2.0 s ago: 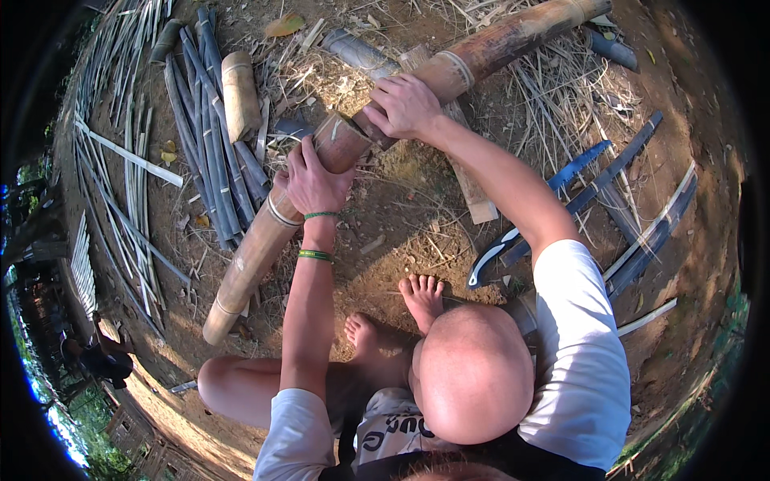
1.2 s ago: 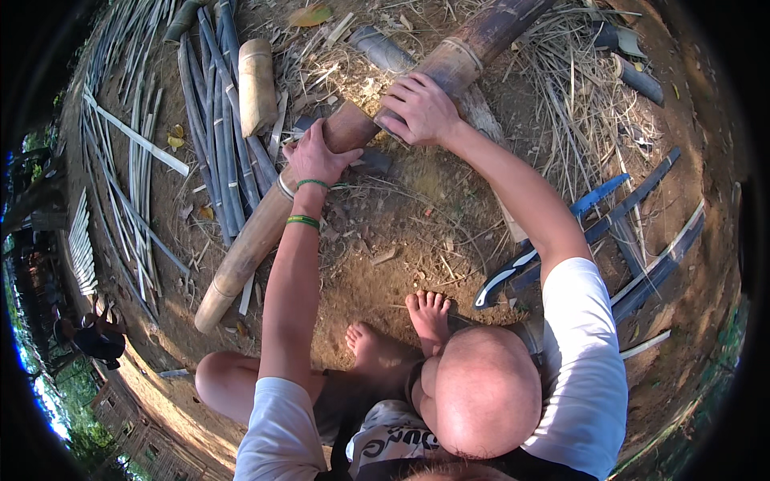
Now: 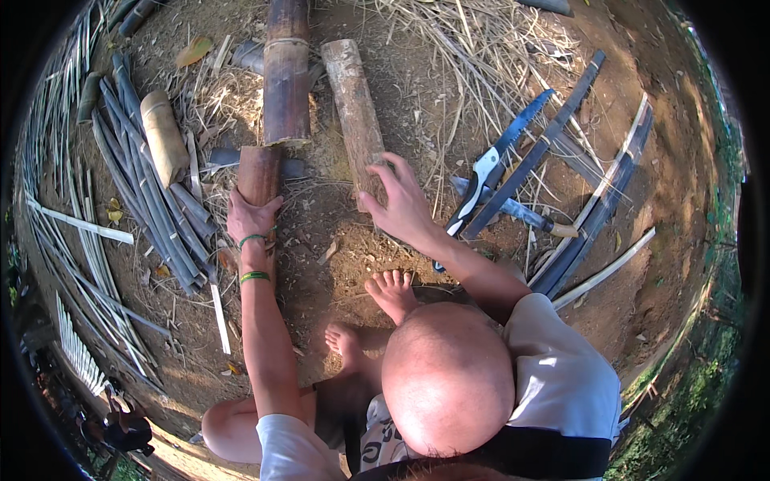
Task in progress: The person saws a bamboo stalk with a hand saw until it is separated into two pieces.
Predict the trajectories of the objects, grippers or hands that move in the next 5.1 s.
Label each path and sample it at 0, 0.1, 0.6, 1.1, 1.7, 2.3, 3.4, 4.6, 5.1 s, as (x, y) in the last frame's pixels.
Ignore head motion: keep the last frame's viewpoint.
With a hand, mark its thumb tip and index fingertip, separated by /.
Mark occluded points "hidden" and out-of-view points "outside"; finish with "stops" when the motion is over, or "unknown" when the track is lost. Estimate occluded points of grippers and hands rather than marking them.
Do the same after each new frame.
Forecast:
thick brown bamboo section with a pale tan end: (257, 247) (263, 247) (282, 285) (273, 294) (252, 302) (242, 309) (235, 320) (240, 320) (247, 318)
machete with a wooden handle: (515, 209) (515, 209) (515, 209) (519, 211) (557, 207) (341, 228) (290, 192) (338, 235) (322, 229)
left hand: (280, 200)/(234, 186) (283, 201)/(237, 184) (295, 234)/(268, 205) (320, 218)/(275, 192) (286, 223)/(243, 204) (275, 232)/(231, 223) (261, 240)/(237, 220) (274, 249)/(250, 220) (282, 245)/(241, 224)
right hand: (363, 194)/(372, 167) (386, 208)/(399, 180) (444, 219)/(453, 196) (554, 247)/(557, 231) (565, 285)/(564, 287) (364, 244)/(383, 240) (363, 225)/(381, 235) (377, 241)/(395, 233) (372, 237)/(395, 230)

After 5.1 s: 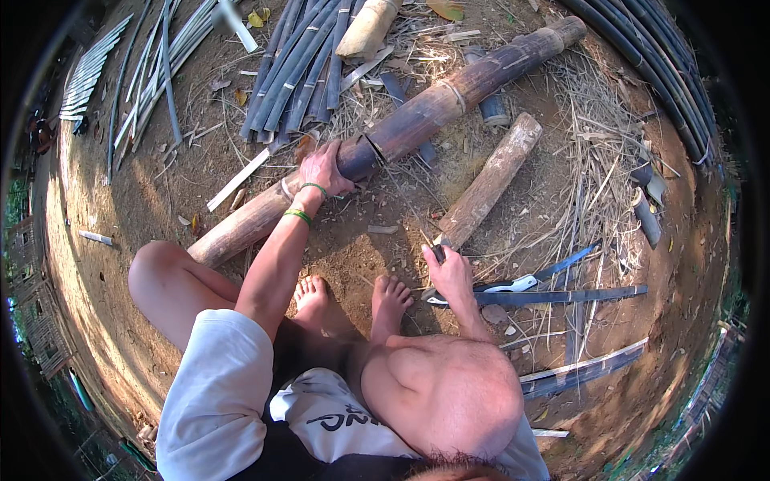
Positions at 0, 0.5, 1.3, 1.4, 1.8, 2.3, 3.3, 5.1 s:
thick brown bamboo section with a pale tan end: (277, 202) (277, 202) (260, 210) (260, 210) (252, 216) (263, 233) (298, 202) (250, 147)
thick dark purplish-brown bamboo section: (475, 82) (475, 82) (475, 82) (475, 82) (477, 69) (497, 80) (556, 219) (569, 230)
machete with a wooden handle: (409, 207) (469, 187) (559, 345) stops
left hand: (349, 185)/(339, 138) (344, 178)/(326, 133) (198, 190)/(196, 153) (198, 211)/(191, 172) (250, 252)/(240, 207) (244, 257)/(228, 220) (273, 215)/(275, 184) (266, 132)/(238, 49)
right hand: (424, 248)/(438, 260) (465, 270)/(461, 281) (521, 299)/(546, 299) (469, 244)/(496, 225) (434, 88)/(461, 115) (461, 98)/(466, 97) (530, 209)/(533, 223) (456, 220)/(445, 162)

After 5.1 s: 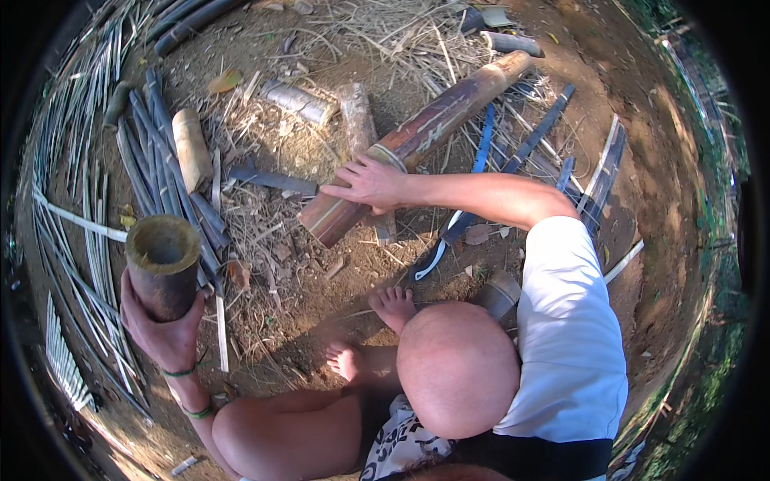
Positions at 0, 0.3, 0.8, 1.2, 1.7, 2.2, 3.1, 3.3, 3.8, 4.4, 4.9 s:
thick brown bamboo section with a pale tan end: (172, 319) (144, 333) (160, 275) (177, 261) (195, 293) (201, 302) (127, 390) (80, 423) hidden outside (494, 93)
thick dark purplish-brown bamboo section: (423, 132) (482, 24) (649, 184) (568, 215) (552, 210) (557, 187) (550, 160) stops
left hand: (186, 297)/(123, 269) (158, 299)/(96, 273) (180, 242)/(136, 206) (193, 233)/(153, 194) (212, 246)/(172, 198) (214, 255)/(173, 206) (90, 324)/(31, 320) unknown
right hand: (370, 211)/(314, 187) (437, 52)/outside (696, 231)/(689, 267) (588, 308)/(567, 307) (529, 285)/(563, 271) (559, 209)/(546, 200) (364, 199)/(365, 173) (286, 288)/(254, 232) (230, 245)/(210, 144) (406, 165)/(499, 61) (526, 130)/(548, 82)

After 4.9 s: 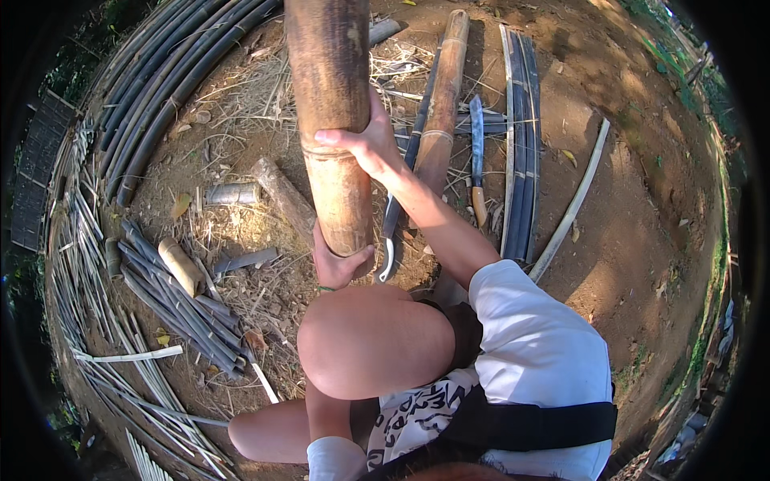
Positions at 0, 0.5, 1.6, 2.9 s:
thick brown bamboo section with a pale tan end: (331, 108) (410, 103) (421, 115) (417, 130)
long flat dark bamboo strip: (416, 132) (416, 132) (388, 136) (370, 161)
left hand: (372, 247)/(327, 212) (394, 217)/(363, 182) (421, 223)/(404, 187) (367, 240)/(340, 225)
right hand: (316, 139)/(341, 75) (397, 100)/(417, 96) (381, 144)/(388, 142) (354, 172)/(380, 166)

